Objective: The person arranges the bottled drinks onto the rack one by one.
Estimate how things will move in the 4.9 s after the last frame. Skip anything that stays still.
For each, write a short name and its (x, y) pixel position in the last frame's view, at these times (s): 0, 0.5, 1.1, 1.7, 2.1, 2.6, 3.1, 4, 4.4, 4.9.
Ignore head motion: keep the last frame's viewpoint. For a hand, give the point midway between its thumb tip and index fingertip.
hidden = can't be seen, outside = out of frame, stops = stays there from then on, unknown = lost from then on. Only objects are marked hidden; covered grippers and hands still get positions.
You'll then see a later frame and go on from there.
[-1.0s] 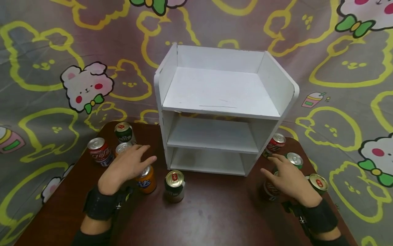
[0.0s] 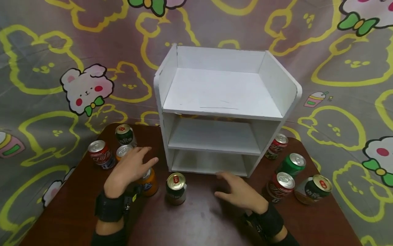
green and gold kvass can: (176, 189) (176, 189) (176, 187) (176, 186) (182, 178) (197, 158) (205, 139) (195, 101) (193, 93) (190, 88)
right hand: (215, 184) (188, 189) (173, 186) (171, 185) (176, 178) (190, 160) (198, 137) (188, 93) (188, 83) (186, 77)

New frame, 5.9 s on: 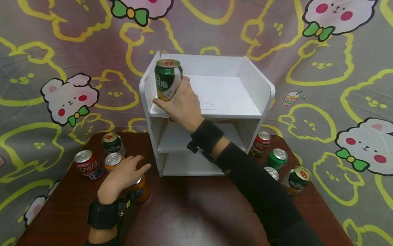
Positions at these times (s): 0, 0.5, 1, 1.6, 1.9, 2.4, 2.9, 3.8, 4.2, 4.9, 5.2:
right hand: (166, 89) (164, 91) (164, 91) (162, 90) (161, 92) (161, 92) (162, 94) (165, 93) (179, 107) (211, 149) (229, 162)

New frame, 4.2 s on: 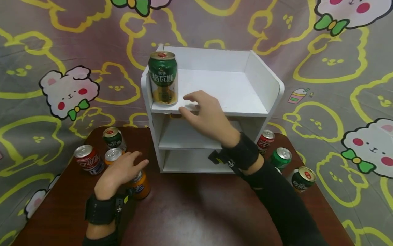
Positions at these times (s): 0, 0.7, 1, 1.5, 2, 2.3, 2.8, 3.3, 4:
red Coca-Cola can: (273, 179) (273, 179) (273, 179) (273, 179) (266, 179) (267, 179) (268, 180) (266, 175) (257, 166)
right hand: (181, 104) (213, 149) (232, 161) (260, 169) (268, 171) (270, 175) (268, 179) (265, 172) (253, 161)

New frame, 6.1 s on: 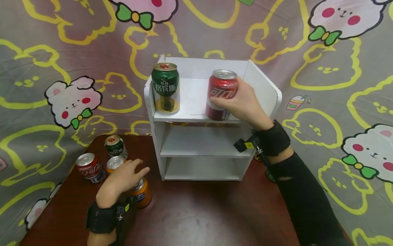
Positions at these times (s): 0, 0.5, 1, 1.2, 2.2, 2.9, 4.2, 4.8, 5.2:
red Coca-Cola can: (222, 95) (217, 92) (217, 92) (216, 92) (210, 90) (208, 89) (204, 89) stops
right hand: (217, 90) (213, 91) (212, 99) (211, 99) (205, 98) (206, 99) (202, 101) stops

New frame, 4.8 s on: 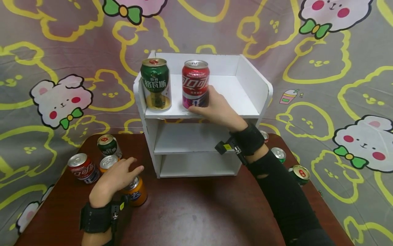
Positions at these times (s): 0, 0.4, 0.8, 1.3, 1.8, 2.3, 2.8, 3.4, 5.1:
right hand: (193, 97) (193, 97) (192, 97) (201, 96) (231, 125) (245, 154) (263, 174) (282, 189) unknown

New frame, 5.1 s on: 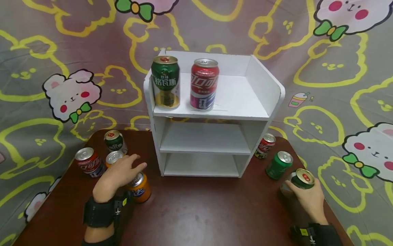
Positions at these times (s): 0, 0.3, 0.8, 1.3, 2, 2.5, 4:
green and gold kvass can: hidden (297, 179) (286, 169) (276, 160) (267, 123) (257, 95) (248, 89)

